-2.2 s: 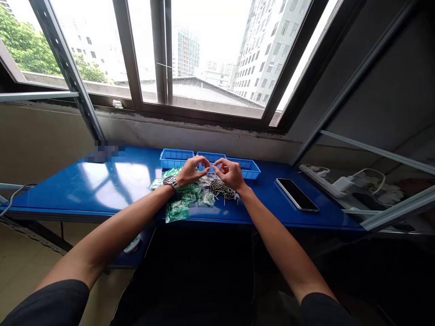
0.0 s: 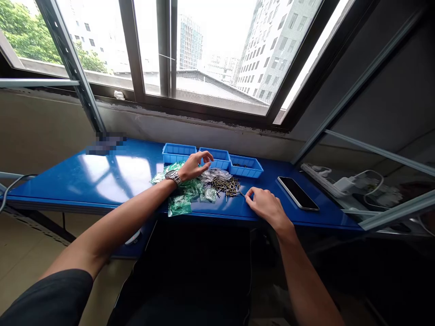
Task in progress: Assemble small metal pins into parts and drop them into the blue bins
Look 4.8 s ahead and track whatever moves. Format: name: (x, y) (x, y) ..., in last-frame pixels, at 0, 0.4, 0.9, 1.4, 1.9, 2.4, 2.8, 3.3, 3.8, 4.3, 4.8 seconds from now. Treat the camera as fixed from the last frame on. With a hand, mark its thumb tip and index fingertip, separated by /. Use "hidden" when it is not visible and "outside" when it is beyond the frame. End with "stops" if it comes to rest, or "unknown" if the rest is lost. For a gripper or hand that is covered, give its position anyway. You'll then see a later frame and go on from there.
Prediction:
small metal pin: (243, 195) (221, 167) (211, 158) (212, 159) (211, 161) (213, 160) (211, 161) (213, 161) (212, 161) (213, 160) (220, 158)
right hand: (248, 196)/(249, 200) (224, 168)/(224, 168) (213, 160)/(213, 160) (212, 160)/(214, 161) (210, 163)/(211, 164) (213, 161)/(215, 161) (211, 164)/(212, 165) (212, 162)/(215, 163) (210, 163)/(212, 165) (213, 161)/(215, 163) (222, 160)/(222, 161)

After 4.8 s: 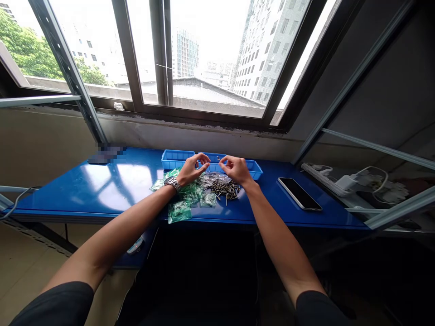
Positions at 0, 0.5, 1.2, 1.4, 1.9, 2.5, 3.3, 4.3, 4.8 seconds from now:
small metal pin: hidden hidden hidden hidden hidden (237, 197) (221, 171) (205, 166) (205, 166)
left hand: (210, 164)/(210, 163) (209, 166)/(210, 165) (208, 166)/(210, 166) (208, 166)/(210, 167) (206, 168)/(209, 169) (200, 169)/(203, 171) (204, 171)/(207, 168) (202, 166)/(203, 166) (205, 171)/(204, 172)
right hand: (219, 164)/(220, 165) (243, 183)/(242, 184) (241, 198)/(242, 200) (241, 199)/(242, 200) (242, 196)/(244, 200) (240, 199)/(239, 197) (221, 173)/(222, 176) (205, 169)/(207, 169) (205, 167)/(207, 167)

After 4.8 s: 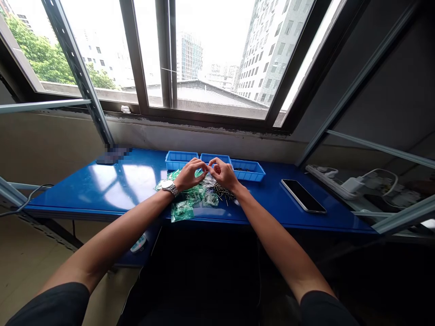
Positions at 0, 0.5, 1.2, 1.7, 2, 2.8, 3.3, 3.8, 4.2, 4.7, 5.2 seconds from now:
small metal pin: (208, 167) (208, 169) (208, 168) (209, 167) (209, 167) (208, 168) (208, 168) (209, 167) (219, 162) (237, 163) hidden
right hand: (208, 168)/(209, 168) (207, 173)/(209, 173) (208, 171)/(210, 171) (209, 169)/(211, 169) (209, 168)/(211, 169) (208, 169)/(210, 170) (207, 172)/(210, 173) (209, 169)/(211, 169) (220, 163)/(221, 164) (237, 163)/(240, 167) (227, 167)/(229, 172)

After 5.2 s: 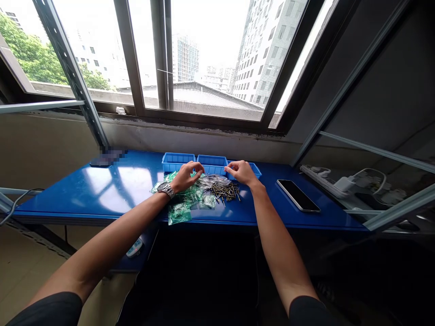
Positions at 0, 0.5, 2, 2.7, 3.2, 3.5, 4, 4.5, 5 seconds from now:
small metal pin: hidden (232, 179) (205, 168) stops
right hand: (224, 168)/(226, 173) (232, 176)/(233, 180) (206, 172)/(207, 171) (203, 172)/(205, 171) stops

